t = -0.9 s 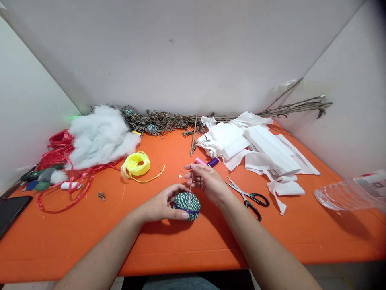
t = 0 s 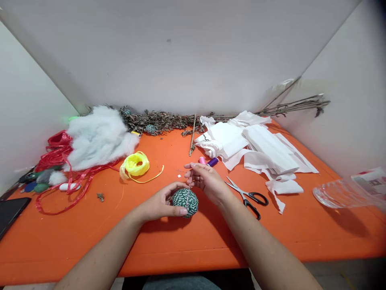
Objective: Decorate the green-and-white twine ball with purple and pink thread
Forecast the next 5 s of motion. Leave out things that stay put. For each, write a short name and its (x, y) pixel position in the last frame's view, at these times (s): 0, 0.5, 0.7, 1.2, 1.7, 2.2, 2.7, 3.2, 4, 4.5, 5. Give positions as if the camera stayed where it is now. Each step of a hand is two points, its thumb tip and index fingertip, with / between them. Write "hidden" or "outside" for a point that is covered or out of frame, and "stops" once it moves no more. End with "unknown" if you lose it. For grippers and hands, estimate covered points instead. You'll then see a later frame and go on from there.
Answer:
left hand: (187, 213)/(189, 189) (187, 216)/(189, 191) (188, 211)/(190, 194) (188, 211)/(191, 197) (188, 212)/(192, 196) (188, 209)/(191, 195) (187, 212)/(190, 193) (186, 219)/(189, 190) (188, 220)/(192, 196) (188, 221)/(190, 192) (188, 219)/(191, 195)

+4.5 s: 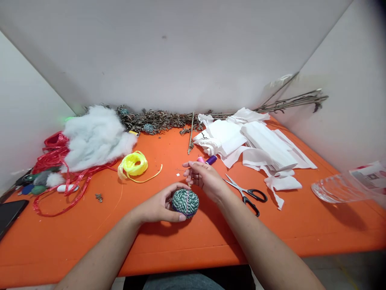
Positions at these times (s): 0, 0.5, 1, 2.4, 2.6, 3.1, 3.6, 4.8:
left hand: (186, 220)/(189, 191) (186, 218)/(190, 194) (187, 221)/(189, 191) (185, 205)/(186, 187) (186, 205)/(186, 188) (185, 200)/(187, 186) (186, 216)/(188, 189) (186, 211)/(188, 190)

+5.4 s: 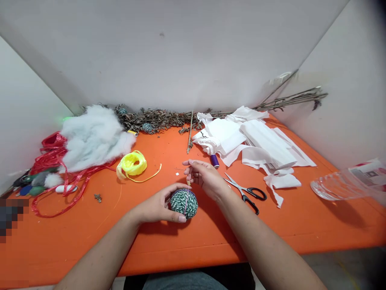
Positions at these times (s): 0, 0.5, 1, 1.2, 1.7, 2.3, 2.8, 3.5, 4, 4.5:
green-and-white twine ball: (184, 204) (183, 205) (184, 205) (184, 209) (180, 203) (171, 187) (162, 176) (165, 179) (163, 176) (163, 175)
left hand: (185, 222)/(189, 190) (186, 215)/(189, 192) (185, 220)/(190, 193) (185, 226)/(191, 197) (180, 217)/(184, 188) (170, 185)/(173, 175) (157, 168)/(163, 167) (160, 172)/(167, 168) (154, 168)/(165, 167) (160, 170)/(169, 170)
right hand: (189, 161)/(184, 165) (188, 161)/(184, 165) (189, 160)/(184, 164) (190, 160)/(184, 164) (186, 162)/(181, 167) (185, 160)/(177, 179) (201, 149)/(201, 175) (182, 167)/(183, 155) (174, 174)/(178, 185) (171, 185)/(171, 192)

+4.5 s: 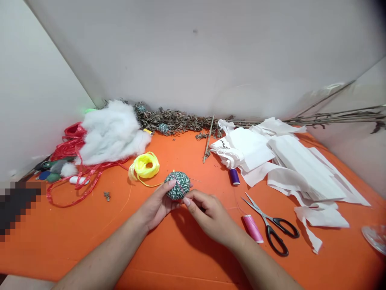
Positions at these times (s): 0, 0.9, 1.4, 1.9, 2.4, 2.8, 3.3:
pink thread spool: (253, 229) (253, 229) (253, 229) (243, 222) (241, 219) (238, 218) hidden
left hand: (175, 180)/(184, 180) (175, 178)/(182, 176) (179, 182)/(183, 176) (170, 174)/(184, 182) (184, 188)/(180, 177) (178, 180)/(179, 175) (176, 180)/(182, 176)

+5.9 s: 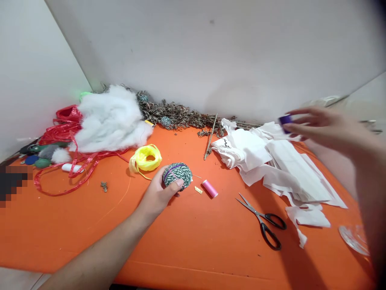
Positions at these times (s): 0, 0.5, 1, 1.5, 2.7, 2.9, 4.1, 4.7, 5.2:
green-and-white twine ball: (178, 176) (177, 176) (177, 177) (176, 175) (176, 173) (176, 173) (177, 171) (175, 170) (173, 168)
purple thread spool: (286, 123) (177, 145) stops
left hand: (183, 178)/(180, 170) (181, 176)/(179, 169) (181, 176)/(179, 170) (181, 174)/(179, 169) (180, 172)/(178, 168) (184, 174)/(177, 167) (175, 170)/(176, 168) (175, 168)/(177, 167) (167, 161)/(175, 164)
right hand: (284, 123)/(286, 118) (194, 142)/(194, 127) (196, 163)/(193, 163) (188, 186)/(191, 173) (194, 187)/(191, 193) (199, 185)/(195, 191) (196, 185)/(192, 192) stops

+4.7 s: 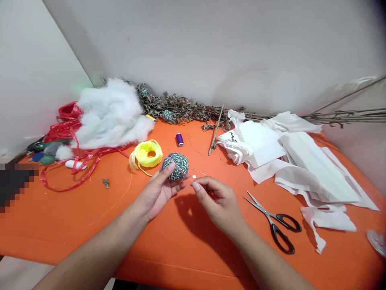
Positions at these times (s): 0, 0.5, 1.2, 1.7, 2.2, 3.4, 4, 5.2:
green-and-white twine ball: (176, 167) (174, 165) (172, 164) (173, 164) (174, 165) (172, 169) (180, 175) (180, 171)
pink thread spool: hidden (212, 197) (202, 206) (196, 214) (184, 227) (232, 165) stops
left hand: (175, 165)/(178, 164) (167, 158)/(176, 160) (166, 157)/(174, 158) (171, 161)/(175, 160) (175, 166)/(174, 159) (178, 169)/(174, 164) (187, 175)/(183, 171) (173, 163)/(181, 168)
right hand: (195, 185)/(190, 190) (195, 185)/(191, 191) (195, 185)/(192, 191) (196, 185)/(191, 190) (194, 185)/(190, 190) (210, 192)/(203, 164) (198, 189)/(196, 180) (204, 190)/(200, 190)

